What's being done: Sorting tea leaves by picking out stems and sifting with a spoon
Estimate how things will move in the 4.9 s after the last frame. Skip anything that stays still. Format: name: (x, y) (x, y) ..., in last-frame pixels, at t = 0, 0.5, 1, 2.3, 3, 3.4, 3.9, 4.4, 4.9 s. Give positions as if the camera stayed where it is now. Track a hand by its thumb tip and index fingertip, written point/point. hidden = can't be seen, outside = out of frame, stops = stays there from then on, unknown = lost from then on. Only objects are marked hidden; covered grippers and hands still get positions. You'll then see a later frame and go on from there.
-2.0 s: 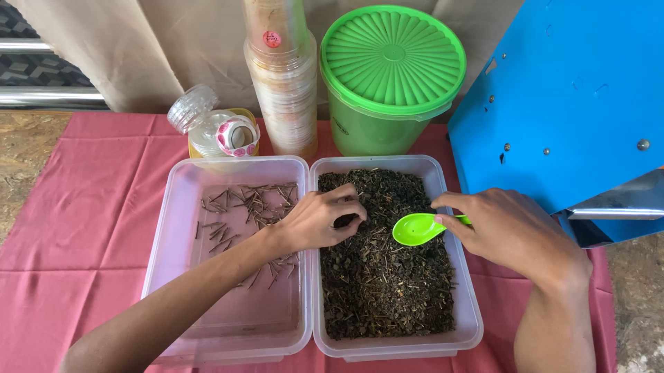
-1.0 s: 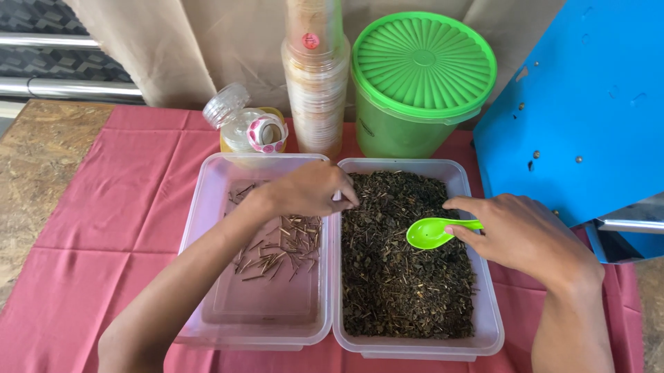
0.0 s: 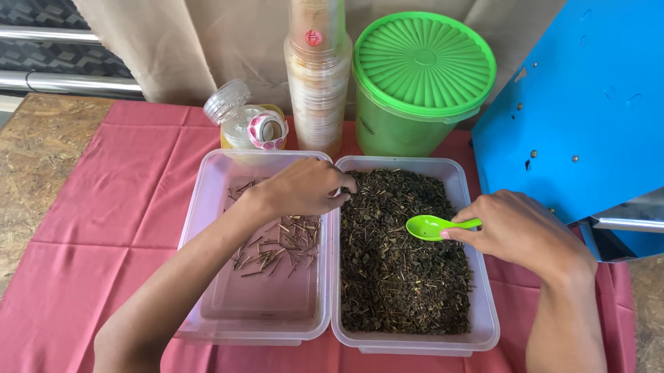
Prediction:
green plastic spoon: (435, 227) (439, 223) (476, 211) (437, 234) (412, 290) (406, 261) (409, 234) (364, 287) (379, 243)
left hand: (343, 194)/(353, 195) (347, 205)/(349, 209) (377, 196)/(387, 186) (370, 194)/(369, 174) (371, 197)/(367, 176) (371, 195)/(367, 175) (368, 183)/(369, 160) (367, 187)/(374, 168) (367, 182)/(366, 175)
right hand: (446, 237)/(448, 229) (450, 236)/(465, 233) (492, 221)/(503, 221) (456, 237)/(452, 234) (429, 291)/(438, 295) (407, 263)/(417, 257) (414, 242)/(426, 244) (365, 294)/(368, 272) (387, 246)/(406, 242)

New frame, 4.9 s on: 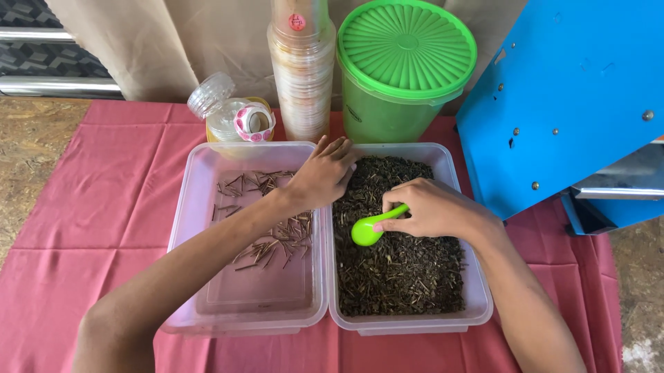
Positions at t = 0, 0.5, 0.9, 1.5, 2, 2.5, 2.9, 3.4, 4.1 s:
green plastic spoon: (372, 226) (401, 191) (421, 165) (432, 157) (412, 196) (408, 197) (399, 185) (414, 156) (442, 164)
left hand: (357, 169)/(356, 162) (355, 157)/(359, 157) (356, 166)/(364, 156) (359, 170)/(367, 153) (358, 171)/(364, 158) (372, 178)/(376, 171) (373, 181)/(377, 176) (363, 173)/(379, 166) (358, 193)/(371, 184)
right hand: (380, 227)/(399, 223) (404, 183)/(415, 182) (421, 178)/(432, 166) (456, 162)/(444, 148) (434, 192)/(431, 200) (433, 192)/(432, 207) (425, 183)/(408, 181) (441, 159)/(427, 151) (475, 163)/(457, 143)

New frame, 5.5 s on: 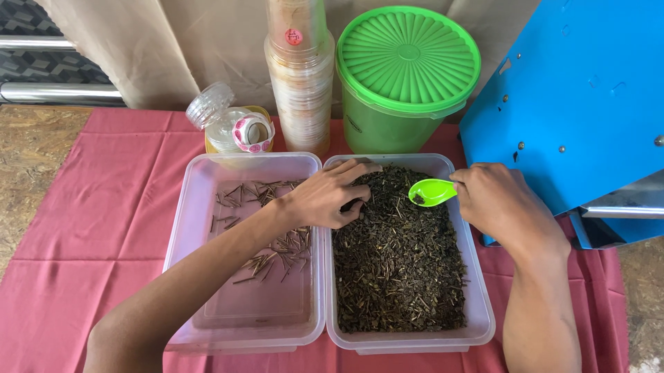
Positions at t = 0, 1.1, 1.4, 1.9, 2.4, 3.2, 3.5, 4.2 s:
green plastic spoon: (437, 192) (418, 189) (406, 188) (374, 196) (394, 166) (415, 170) (421, 147) (418, 155)
left hand: (357, 207)/(361, 203) (359, 197)/(370, 193) (320, 187)/(326, 189) (283, 204)/(288, 207) (335, 186)/(335, 183) (366, 166)/(368, 155) (376, 181)/(388, 167) (380, 193)/(389, 172)
right hand: (465, 186)/(461, 195) (436, 193)/(421, 178) (426, 189)/(421, 172) (390, 193)/(386, 186) (403, 148)/(410, 155) (424, 155)/(424, 165) (422, 148)/(426, 144) (411, 162)/(416, 175)

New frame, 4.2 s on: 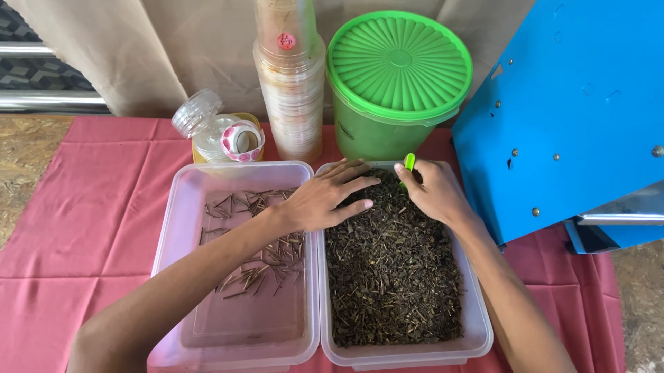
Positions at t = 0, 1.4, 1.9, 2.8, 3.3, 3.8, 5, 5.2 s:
green plastic spoon: (409, 164) (420, 175) (409, 196) (409, 264) (405, 302) (384, 280) (372, 319) (355, 319)
left hand: (370, 205)/(379, 182) (347, 193)/(352, 193) (348, 197)/(360, 188) (345, 198)/(362, 188) (345, 198)/(363, 188) (343, 198)/(362, 188) stops
right hand: (402, 171)/(407, 184) (414, 174)/(421, 174) (415, 183)/(410, 192) (432, 275)/(409, 263) (418, 307)/(419, 311) (392, 281)/(421, 295) (388, 321)/(391, 319) (369, 319)/(375, 320)

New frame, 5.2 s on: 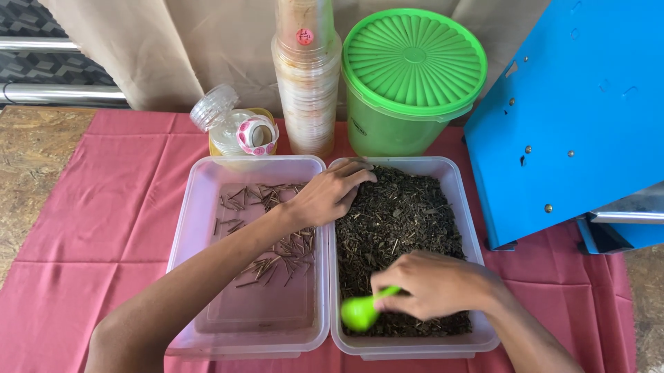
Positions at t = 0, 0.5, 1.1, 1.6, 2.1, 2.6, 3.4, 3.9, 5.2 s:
green plastic spoon: (364, 309) (413, 227) (390, 210) (456, 248) (470, 262) (453, 245) (444, 230) (431, 226) (418, 232)
left hand: (351, 190)/(375, 181) (350, 178)/(371, 167) (349, 173)/(356, 166) (352, 180)/(362, 169) (354, 182)/(363, 172) stops
right hand: (378, 309)/(383, 311) (433, 232)/(432, 235) (413, 221)/(410, 218) (478, 258)/(472, 254) (492, 272)/(499, 284) (462, 251)/(475, 262) (431, 241)/(426, 243) (425, 239)/(422, 236) (428, 243)/(417, 223)

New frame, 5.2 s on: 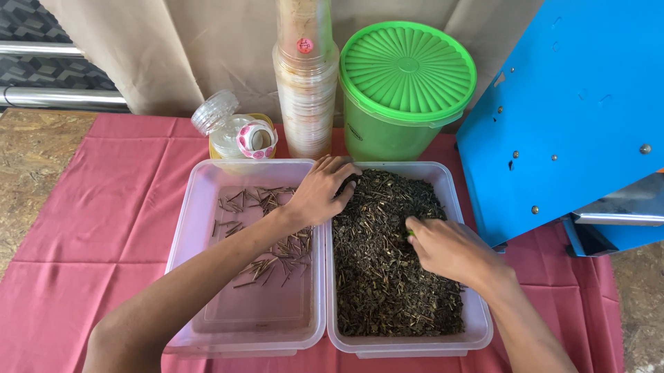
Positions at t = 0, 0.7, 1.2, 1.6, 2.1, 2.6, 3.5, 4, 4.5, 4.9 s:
green plastic spoon: (412, 233) (421, 233) (434, 221) (436, 206) (439, 199) (445, 195) (444, 177) (428, 175) (443, 184) (431, 190)
right hand: (421, 243)/(411, 225) (432, 242)/(419, 219) (430, 233)/(447, 233) (431, 220)/(440, 214) (436, 215)/(443, 204) (444, 211)/(452, 198) (460, 197)/(469, 185) (455, 199)/(463, 189) (470, 196)/(457, 175) (439, 198)/(432, 183)

